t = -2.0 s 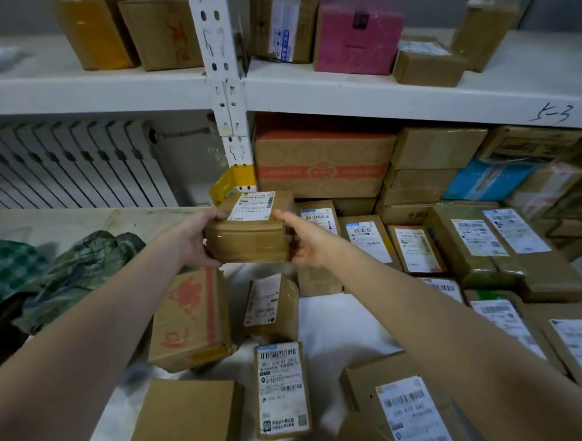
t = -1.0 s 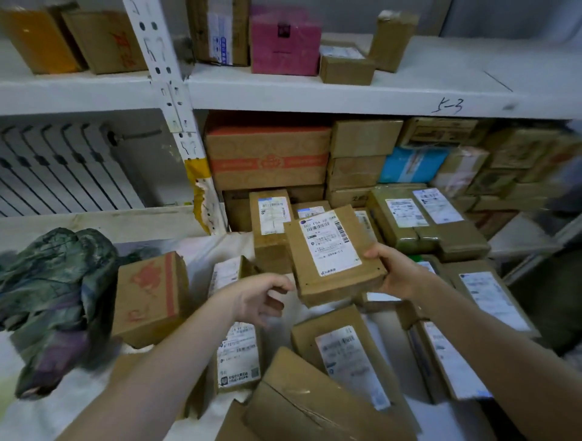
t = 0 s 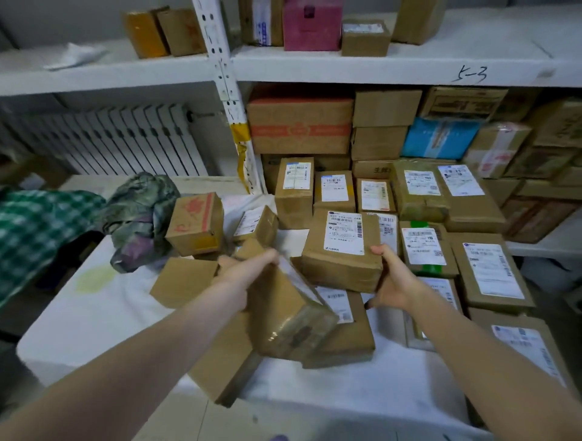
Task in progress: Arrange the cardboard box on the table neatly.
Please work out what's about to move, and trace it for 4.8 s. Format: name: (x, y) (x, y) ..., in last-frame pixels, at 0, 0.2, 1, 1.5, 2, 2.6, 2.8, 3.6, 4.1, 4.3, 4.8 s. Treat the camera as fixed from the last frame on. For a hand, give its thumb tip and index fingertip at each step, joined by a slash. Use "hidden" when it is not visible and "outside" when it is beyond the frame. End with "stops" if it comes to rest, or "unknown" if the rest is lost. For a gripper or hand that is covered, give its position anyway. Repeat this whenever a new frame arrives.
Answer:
squarish brown box with white label: (343, 248) (329, 253) (293, 236) (326, 237) (328, 233) stops
long taped brown box with label: (282, 305) (230, 286) (194, 267) (225, 267) (270, 258) (341, 261) (361, 298) (379, 293) stops
large flat brown box with label: (341, 327) (341, 327) (341, 327) (341, 327) (341, 327) (341, 327) (341, 327) (341, 327) (267, 309) (295, 308) (320, 307)
left hand: (286, 251)/(240, 261) (238, 248)/(196, 230) (214, 238)/(174, 209) (250, 238)/(217, 206) (277, 221)/(255, 208) (318, 246)/(321, 235) (345, 281)/(349, 273) (317, 270)/(319, 260) (248, 286)/(234, 285) (274, 287)/(262, 286) (284, 293)/(287, 286)
right hand: (366, 250)/(353, 257) (351, 257)/(339, 262) (312, 243)/(307, 245) (333, 243)/(349, 232) (328, 259)/(318, 242) (354, 251)/(352, 249) (369, 284)/(374, 275) (347, 280)/(346, 266) (281, 285)/(278, 276) (302, 283)/(321, 269) (327, 269)/(319, 271)

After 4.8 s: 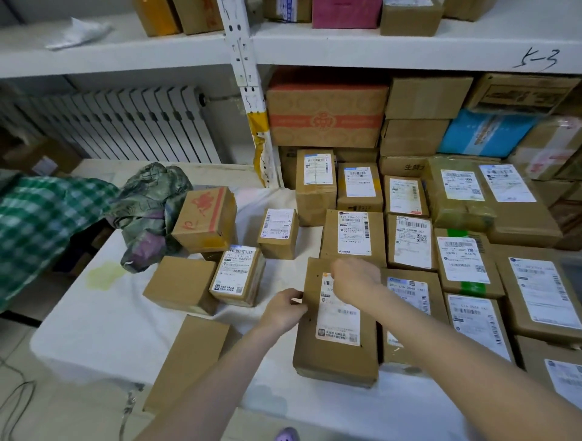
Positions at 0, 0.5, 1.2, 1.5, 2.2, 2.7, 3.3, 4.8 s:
small brown box with white label: (278, 233) (277, 228) (280, 222) (281, 215) (301, 233) (300, 228) stops
brown box with red print and yellow tape: (205, 219) (205, 219) (205, 219) (205, 219) (205, 219) (210, 210) (233, 197) (258, 287)
left hand: (302, 307)/(305, 297) (274, 235)/(260, 223) (278, 237)/(267, 196) (279, 212)/(261, 215) (290, 237)/(290, 227) (229, 215)/(180, 202) (219, 193)/(235, 203) (253, 279)/(254, 281)
right hand: (352, 284)/(341, 284) (297, 236)/(290, 235) (282, 236)/(272, 199) (273, 231)/(303, 213) (310, 240)/(304, 229) (267, 242)/(260, 239) (251, 194)/(241, 202) (290, 234)/(289, 226)

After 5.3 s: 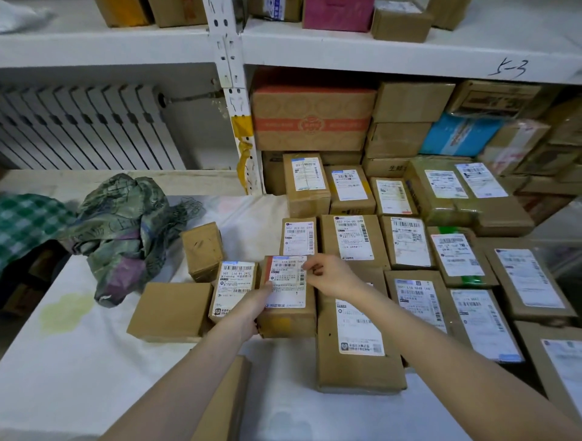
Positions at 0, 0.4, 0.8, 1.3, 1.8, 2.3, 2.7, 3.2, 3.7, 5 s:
narrow box covered by a label: (233, 290) (233, 290) (237, 284) (247, 255) (298, 276) (458, 419) outside (556, 428) (559, 429) outside
long plain brown box: (226, 405) (226, 405) (226, 405) (226, 405) (226, 405) (226, 405) (226, 405) (226, 405) (226, 405) (263, 352)
left hand: (274, 284)/(279, 289) (278, 291)/(270, 293) (260, 305)/(222, 276) (278, 276)/(220, 239) (287, 279)/(265, 260) (441, 413)/(406, 354) outside/(502, 427) (524, 413)/(512, 410) outside/(489, 408) (229, 398)/(274, 375)
right hand: (307, 276)/(302, 268) (306, 286)/(303, 277) (302, 292)/(299, 286) (294, 252)/(290, 249) (297, 263)/(306, 248) (440, 370)/(409, 345) (521, 414)/(511, 398) (515, 384)/(502, 359) (502, 370)/(492, 369) (272, 384)/(266, 367)

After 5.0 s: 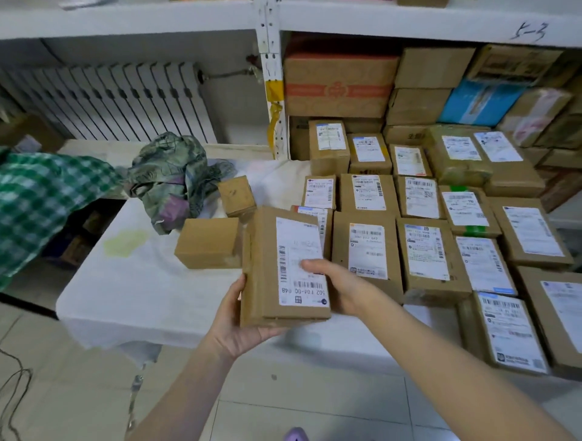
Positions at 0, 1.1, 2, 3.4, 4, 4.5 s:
long plain brown box: (286, 266) (304, 185) (296, 165) (290, 164) stops
small taped box with large label: (237, 197) (237, 197) (237, 197) (282, 184) (287, 186) (328, 244)
left hand: (260, 273)/(294, 275) (279, 183)/(246, 168) (282, 158)/(285, 161) (265, 179)/(282, 170) (274, 182)/(286, 181) (322, 235)/(323, 225)
right hand: (293, 271)/(288, 265) (311, 183)/(322, 175) (320, 145)/(347, 138) (278, 170)/(278, 171) (296, 162)/(303, 166) (341, 220)/(332, 218)

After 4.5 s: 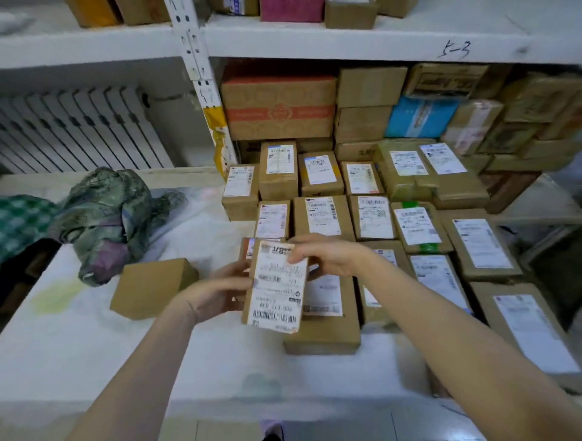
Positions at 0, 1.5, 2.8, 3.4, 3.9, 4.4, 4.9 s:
small taped box with large label: (276, 286) (413, 367) (405, 421) (416, 366) (397, 356) stops
plain brown box with blue-cornered label: (154, 287) (154, 287) (154, 287) (154, 287) (154, 287) (155, 290) (191, 277)
left hand: (258, 288)/(268, 265) (422, 390)/(415, 383) (384, 418)/(372, 384) (405, 357)/(396, 351) (344, 343)/(357, 341) (190, 306)/(162, 266) (184, 257)/(183, 236)
right hand: (284, 262)/(276, 258) (424, 361)/(437, 344) (411, 404)/(410, 398) (430, 355)/(432, 333) (369, 316)/(368, 315) (256, 290)/(252, 287) (226, 268)/(219, 264)

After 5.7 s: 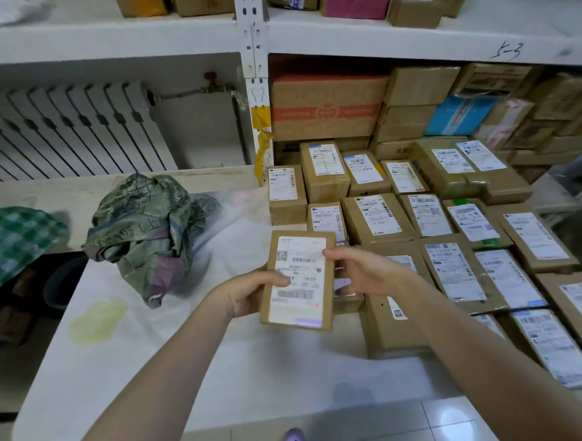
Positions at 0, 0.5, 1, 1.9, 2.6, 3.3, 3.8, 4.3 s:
plain brown box with blue-cornered label: (299, 279) (329, 310) (363, 345) (370, 398) (344, 300) (283, 221) (283, 229) (288, 231)
left hand: (290, 295)/(302, 275) (301, 284)/(286, 275) (340, 347)/(338, 324) (364, 406)/(347, 357) (310, 321)/(298, 282) (281, 230)/(286, 234) (277, 230)/(278, 247) (282, 230)/(274, 251)
right hand: (318, 260)/(309, 258) (343, 300)/(337, 293) (378, 312)/(374, 302) (361, 352)/(343, 303) (355, 271)/(332, 242) (324, 217)/(319, 209) (306, 263)/(315, 233) (306, 265)/(318, 235)

